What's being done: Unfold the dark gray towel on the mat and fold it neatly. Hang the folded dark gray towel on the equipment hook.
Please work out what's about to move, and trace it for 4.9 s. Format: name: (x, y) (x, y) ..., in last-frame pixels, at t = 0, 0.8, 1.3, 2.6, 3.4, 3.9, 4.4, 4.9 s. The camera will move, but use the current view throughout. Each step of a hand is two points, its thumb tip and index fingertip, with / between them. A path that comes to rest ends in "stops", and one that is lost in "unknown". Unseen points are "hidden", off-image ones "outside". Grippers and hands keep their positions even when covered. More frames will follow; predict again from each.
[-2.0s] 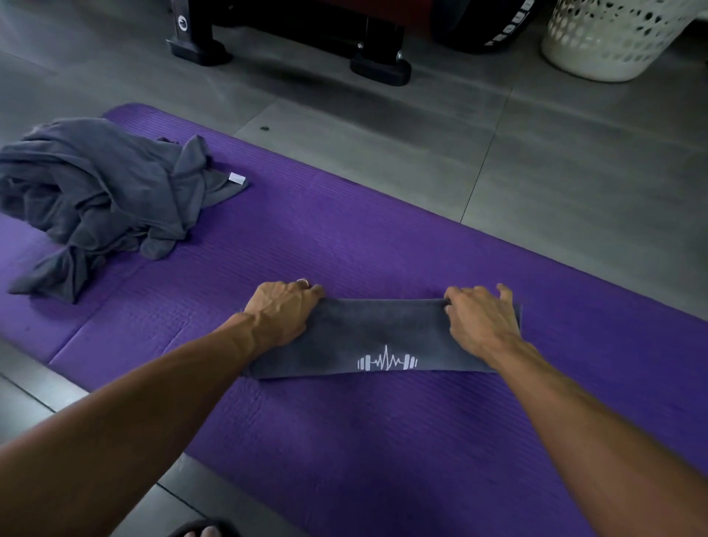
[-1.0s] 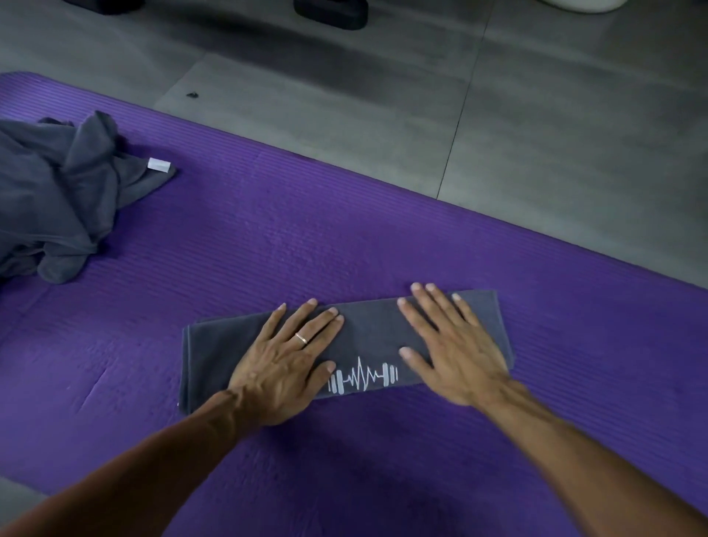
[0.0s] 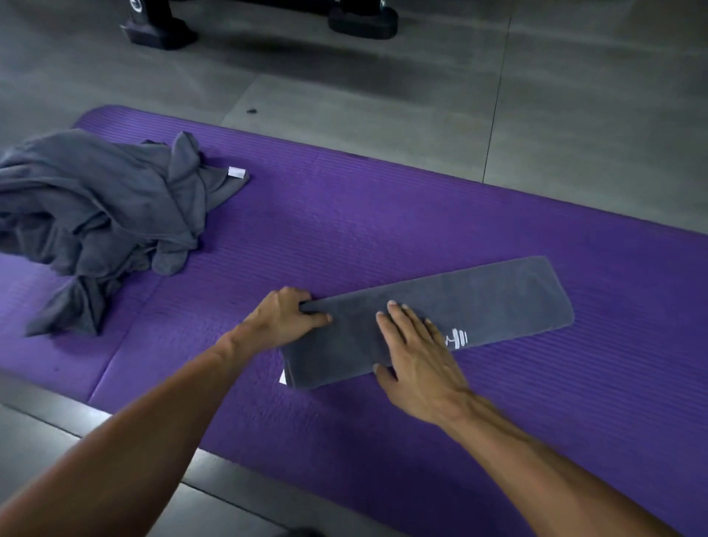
dark gray towel: (426, 316) (435, 320) (502, 340) (488, 322) (489, 293) (425, 253) (594, 211) hidden
left hand: (330, 315)/(313, 319) (351, 226)/(391, 263) (484, 347)/(467, 330) (473, 401)/(488, 345) (482, 338)/(475, 299) (376, 280)/(357, 268) (490, 305)/(465, 287) unknown
right hand: (378, 374)/(386, 322) (431, 295)/(424, 299) (537, 309)/(542, 311) (496, 267)/(484, 236) (527, 357)/(514, 285) (454, 268)/(476, 250) (623, 253)/outside unknown

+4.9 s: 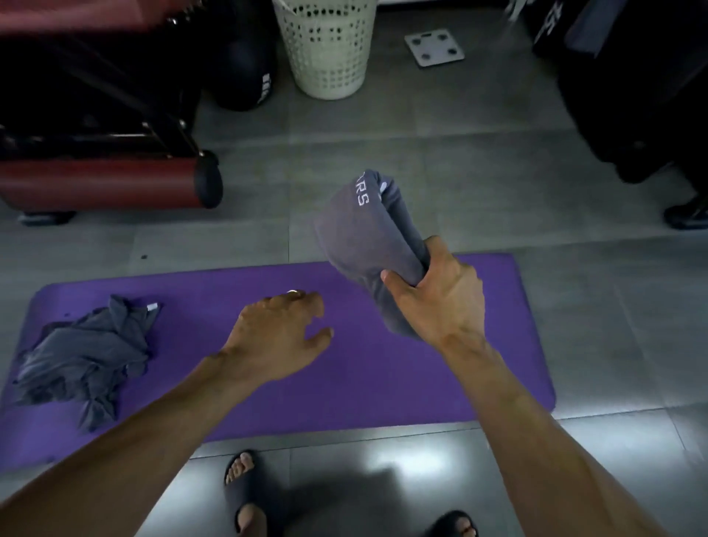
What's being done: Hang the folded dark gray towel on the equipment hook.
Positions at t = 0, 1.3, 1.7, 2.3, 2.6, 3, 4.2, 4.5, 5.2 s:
dark gray towel: (374, 244) outside outside outside outside outside outside outside outside
left hand: (334, 323)/(323, 306) outside outside outside outside outside outside outside outside
right hand: (385, 268)/(418, 265) outside outside outside outside outside outside outside outside

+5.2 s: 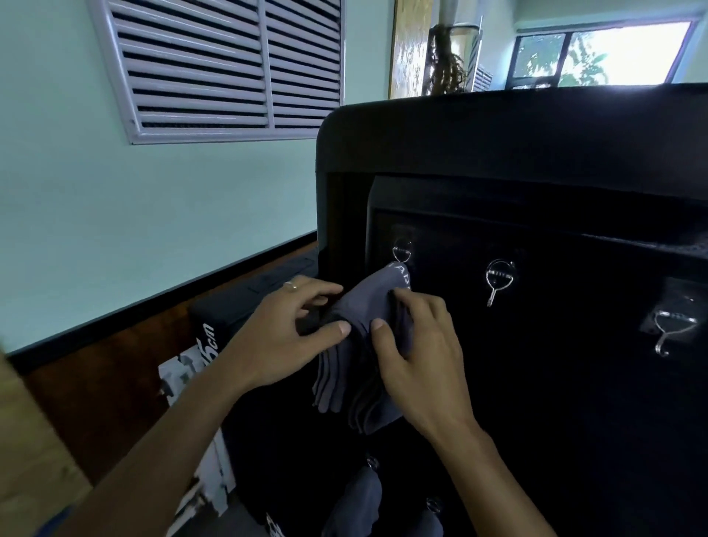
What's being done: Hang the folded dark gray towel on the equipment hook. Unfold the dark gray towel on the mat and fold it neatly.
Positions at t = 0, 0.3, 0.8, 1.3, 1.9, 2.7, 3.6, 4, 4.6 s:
dark gray towel: (363, 343) (371, 330) (371, 330) hidden hidden hidden hidden hidden hidden
left hand: (349, 323)/(347, 289) (301, 438)/(286, 386) outside unknown
right hand: (376, 320)/(390, 287) (335, 389)/(339, 335) outside unknown

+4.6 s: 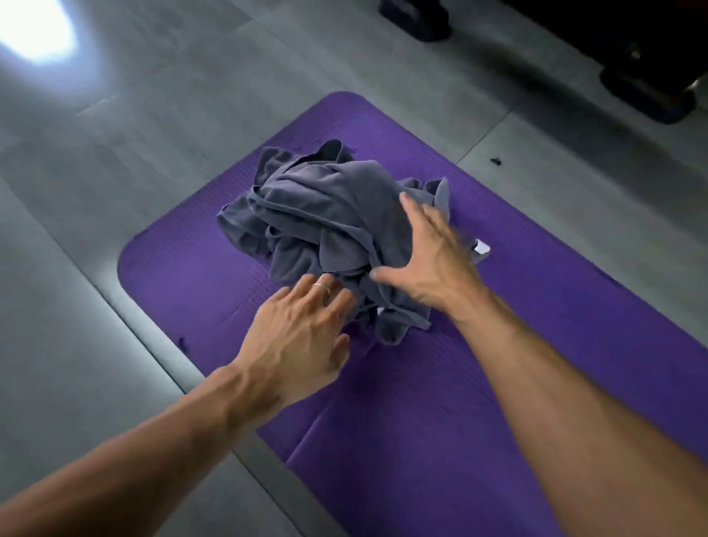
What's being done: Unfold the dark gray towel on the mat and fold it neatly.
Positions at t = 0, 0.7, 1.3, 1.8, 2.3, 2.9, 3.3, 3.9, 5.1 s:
dark gray towel: (348, 221) (504, 315) outside (603, 455) (607, 487) outside outside outside outside
left hand: (342, 341)/(345, 302) (462, 294)/(468, 276) outside (637, 500)/(658, 488) outside outside outside outside (565, 501)/(543, 475)
right hand: (370, 270)/(402, 196) (599, 371)/(624, 355) outside outside outside outside outside outside (655, 526)/(647, 524)

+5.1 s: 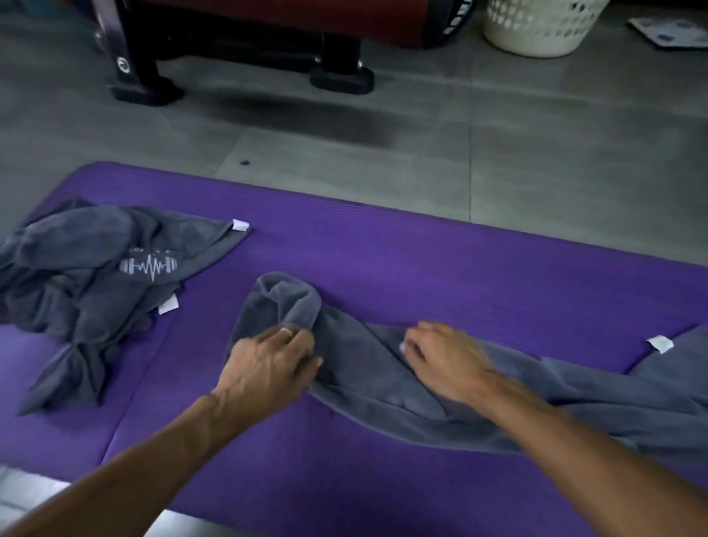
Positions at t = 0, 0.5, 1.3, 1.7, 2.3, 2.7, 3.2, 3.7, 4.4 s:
dark gray towel: (498, 393) (465, 361) (403, 355) (347, 365) (333, 346) (328, 356) (334, 363) (305, 353) (407, 384)
left hand: (319, 361)/(302, 353) (300, 263)/(296, 261) (293, 369)/(275, 366) (244, 384)/(207, 363) (239, 378)/(219, 331) (225, 397)/(222, 345) (210, 373)/(209, 374) (181, 354)/(169, 368) (394, 281)/(412, 256)
right hand: (400, 341)/(408, 347) (399, 277)/(395, 275) (352, 309)/(352, 299) (321, 302)/(303, 281) (303, 216)/(301, 213) (291, 261)/(281, 241) (277, 257)/(258, 248) (258, 225)/(255, 227) (479, 336)/(480, 314)

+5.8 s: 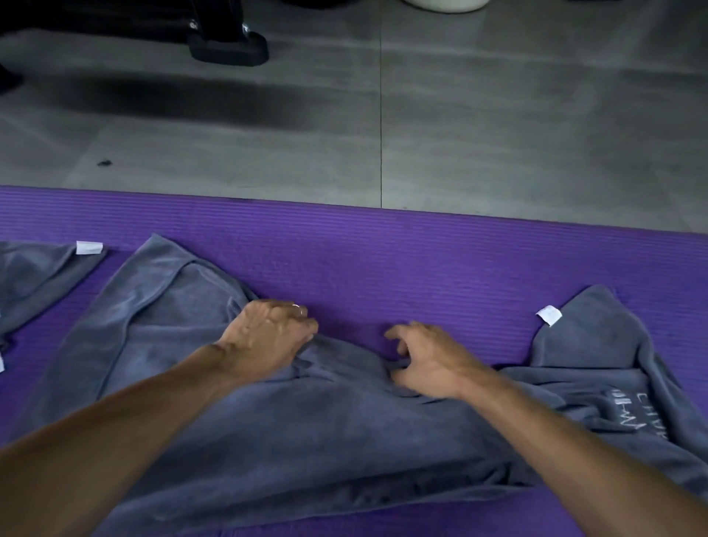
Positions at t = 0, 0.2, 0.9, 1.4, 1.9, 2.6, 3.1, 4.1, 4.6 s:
dark gray towel: (354, 426) (357, 403) (385, 365) (460, 367) (441, 381) (430, 405) (413, 415) (401, 459) (297, 419)
left hand: (301, 334)/(297, 343) (310, 296)/(304, 304) (498, 313)/(510, 288) (538, 277)/(542, 247) (574, 512)/(590, 486) outside/(555, 520) outside outside outside
right hand: (392, 371)/(382, 334) (416, 308)/(417, 312) (577, 334)/(547, 303) (660, 277)/(670, 250) (700, 499)/outside outside outside outside (36, 509)/(51, 477)

